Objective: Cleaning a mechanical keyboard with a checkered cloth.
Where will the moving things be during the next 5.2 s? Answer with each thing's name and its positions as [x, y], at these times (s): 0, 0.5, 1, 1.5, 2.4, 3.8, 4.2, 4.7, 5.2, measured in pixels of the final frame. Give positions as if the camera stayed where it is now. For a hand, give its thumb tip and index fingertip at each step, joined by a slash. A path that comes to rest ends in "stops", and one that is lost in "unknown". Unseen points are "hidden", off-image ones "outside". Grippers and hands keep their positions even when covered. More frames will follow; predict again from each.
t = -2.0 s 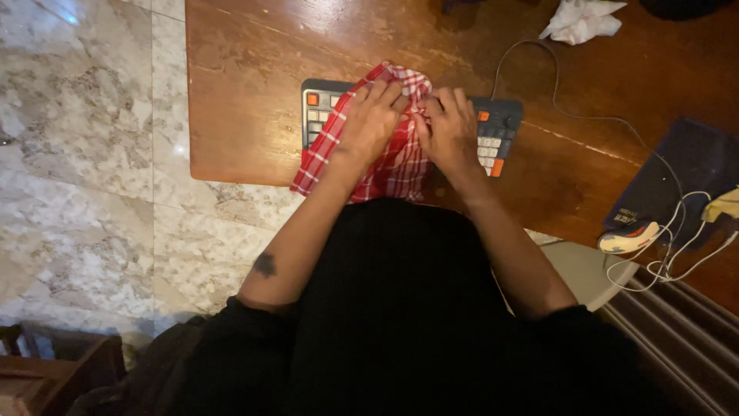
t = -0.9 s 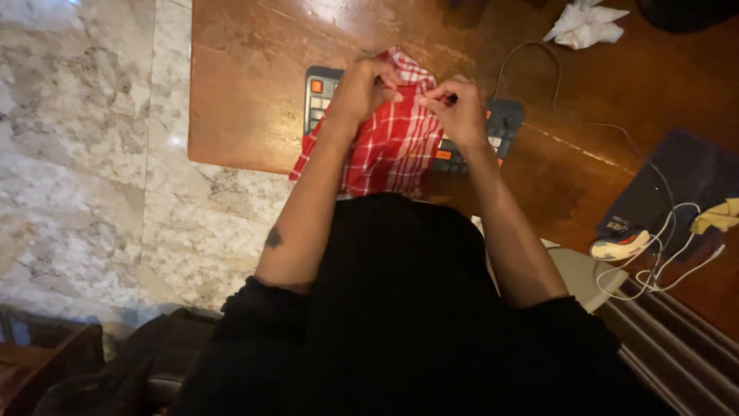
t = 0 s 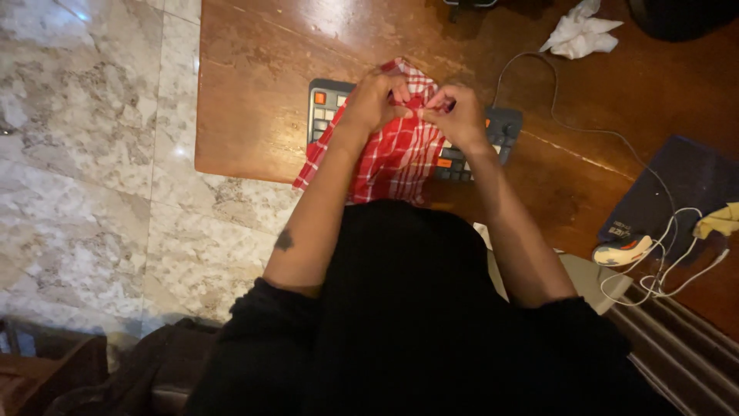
red and white checkered cloth: [387, 141] [385, 144] [386, 146] [394, 169] [397, 144] [395, 143] [397, 146] [406, 151] [386, 155]
grey mechanical keyboard: [412, 133] [412, 133] [412, 133] [412, 133] [412, 133] [412, 133] [412, 133] [412, 133] [427, 139]
left hand: [404, 112]/[403, 100] [403, 117]/[405, 102] [404, 119]/[401, 104] [399, 159]/[391, 150] [400, 152]/[400, 128] [404, 161]/[401, 151] [402, 162]/[400, 150] [387, 162]/[387, 147] [345, 116]/[343, 83]
right hand: [419, 115]/[432, 108] [418, 118]/[430, 111] [417, 118]/[429, 110] [430, 151]/[430, 146] [424, 118]/[429, 102] [424, 108]/[426, 101] [432, 112]/[429, 101] [426, 149]/[431, 124] [402, 152]/[407, 122]

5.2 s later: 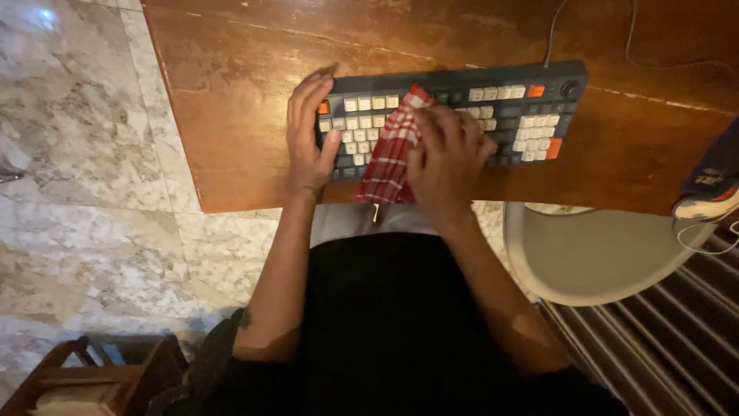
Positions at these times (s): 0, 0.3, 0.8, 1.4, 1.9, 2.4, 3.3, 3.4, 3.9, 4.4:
red and white checkered cloth: [398, 156] [416, 159] [391, 164] [401, 163] [495, 191] [513, 180] [469, 168] [467, 174] [458, 166] [441, 177]
grey mechanical keyboard: [446, 121] [448, 121] [440, 124] [441, 125] [440, 126] [459, 130] stops
left hand: [339, 126]/[328, 83] [339, 128]/[326, 84] [339, 138]/[323, 89] [341, 137]/[323, 91] [337, 138]/[324, 95] [460, 212]/[473, 192] [467, 175]/[433, 188] [490, 129]/[473, 121] [498, 136]/[486, 79] [483, 142]/[475, 94]
right hand: [417, 148]/[417, 111] [449, 140]/[451, 113] [393, 138]/[398, 112] [424, 149]/[415, 114] [545, 185]/[541, 163] [590, 122]/[594, 101] [532, 129]/[531, 119] [551, 119]/[548, 113] [512, 115]/[510, 95] [497, 121]/[490, 107]

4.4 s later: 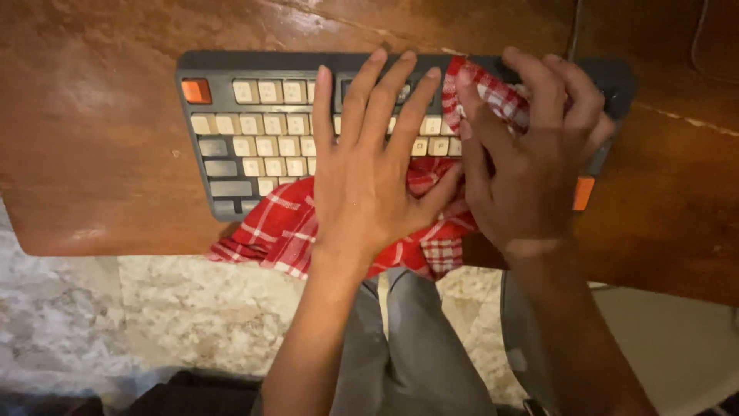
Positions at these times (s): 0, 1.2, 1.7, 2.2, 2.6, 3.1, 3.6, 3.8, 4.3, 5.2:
red and white checkered cloth: [375, 214] [374, 223] [375, 226] [362, 221] [352, 219] [361, 215] stops
left hand: [453, 161]/[433, 66] [431, 193]/[426, 73] [429, 193]/[427, 70] [425, 184]/[416, 66] [426, 186]/[418, 64] [430, 181]/[424, 53] [429, 181]/[425, 59] [429, 180]/[427, 53] [431, 182]/[428, 56] [424, 181]/[426, 60]
right hand: [477, 126]/[465, 97] [472, 125]/[466, 100] [452, 109]/[465, 94] [456, 99]/[474, 95] [465, 112]/[476, 109] [479, 131]/[474, 99] [468, 154]/[462, 122] [473, 147]/[463, 113] [470, 147]/[465, 100] [457, 130]/[459, 92]

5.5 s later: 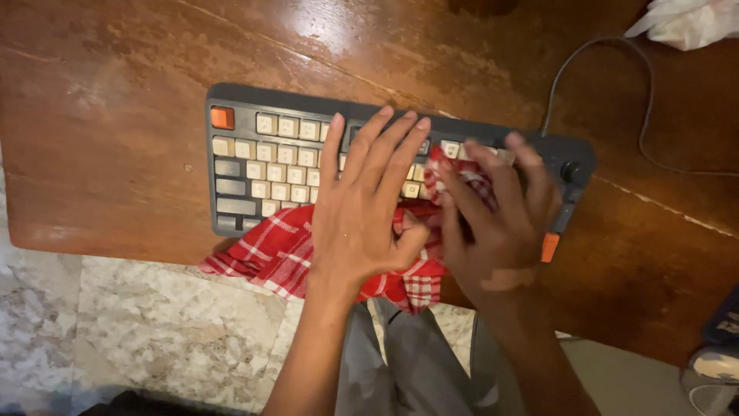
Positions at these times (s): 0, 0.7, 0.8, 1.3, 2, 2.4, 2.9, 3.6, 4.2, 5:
red and white checkered cloth: [358, 245] [372, 240] [371, 241] [371, 241] [374, 241] [411, 225] [382, 240] [383, 236] [387, 235] [378, 241]
right hand: [449, 197]/[444, 167] [474, 161]/[480, 150] [473, 161]/[478, 155] [477, 155]/[479, 151] [479, 155]/[479, 152] [627, 130]/[615, 134] [468, 157]/[470, 147] [481, 180]/[466, 162] [470, 169]/[469, 159] [479, 179]/[472, 158]

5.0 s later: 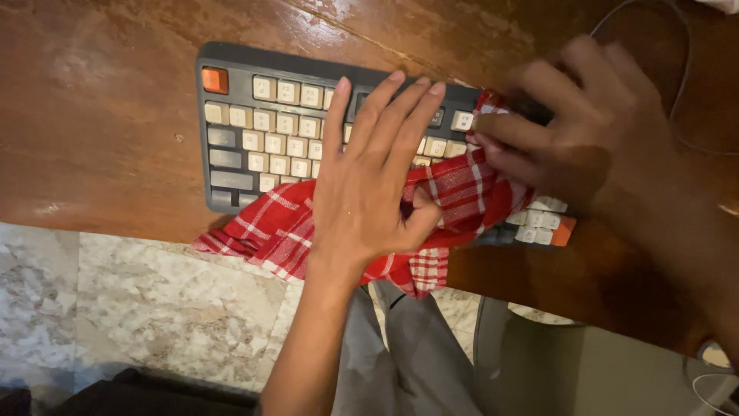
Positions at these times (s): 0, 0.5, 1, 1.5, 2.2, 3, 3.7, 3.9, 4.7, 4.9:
red and white checkered cloth: [387, 214] [388, 215] [389, 212] [390, 214] [395, 213] [391, 213] [402, 211] [399, 212] [400, 220] [397, 221]
right hand: [498, 146]/[492, 120] [518, 160]/[483, 133] [521, 156]/[482, 133] [515, 148]/[480, 126] [502, 132]/[512, 119] [535, 162]/[509, 134] [556, 136]/[540, 110] [543, 166]/[531, 147] [519, 161]/[511, 131] [543, 161]/[528, 140]

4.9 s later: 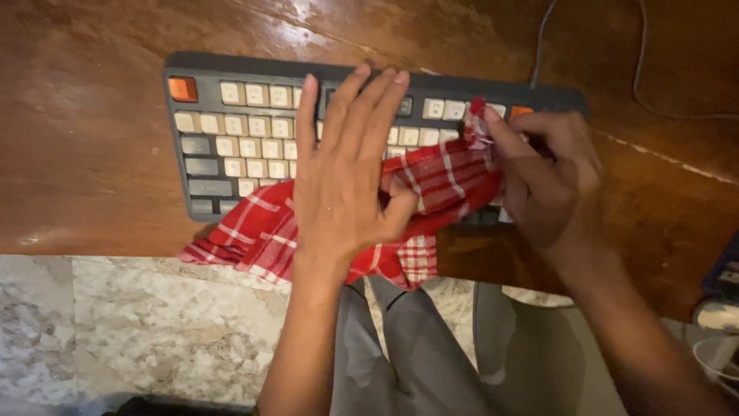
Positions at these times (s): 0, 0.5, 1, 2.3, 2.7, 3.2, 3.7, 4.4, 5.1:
red and white checkered cloth: [369, 210] [360, 213] [342, 214] [390, 216] [380, 223] [384, 223] [388, 225] [390, 222] [379, 220]
left hand: [396, 184]/[396, 73] [400, 186]/[397, 75] [404, 186]/[395, 74] [433, 210]/[439, 170] [434, 202]/[436, 189] [435, 199]/[435, 193] stops
right hand: [508, 143]/[490, 122] [470, 145]/[447, 109] [435, 146]/[424, 114] [555, 168]/[557, 156] [493, 147]/[485, 125] [495, 173]/[492, 140] [516, 174]/[513, 155] [488, 131]/[517, 94] [487, 158]/[466, 130]

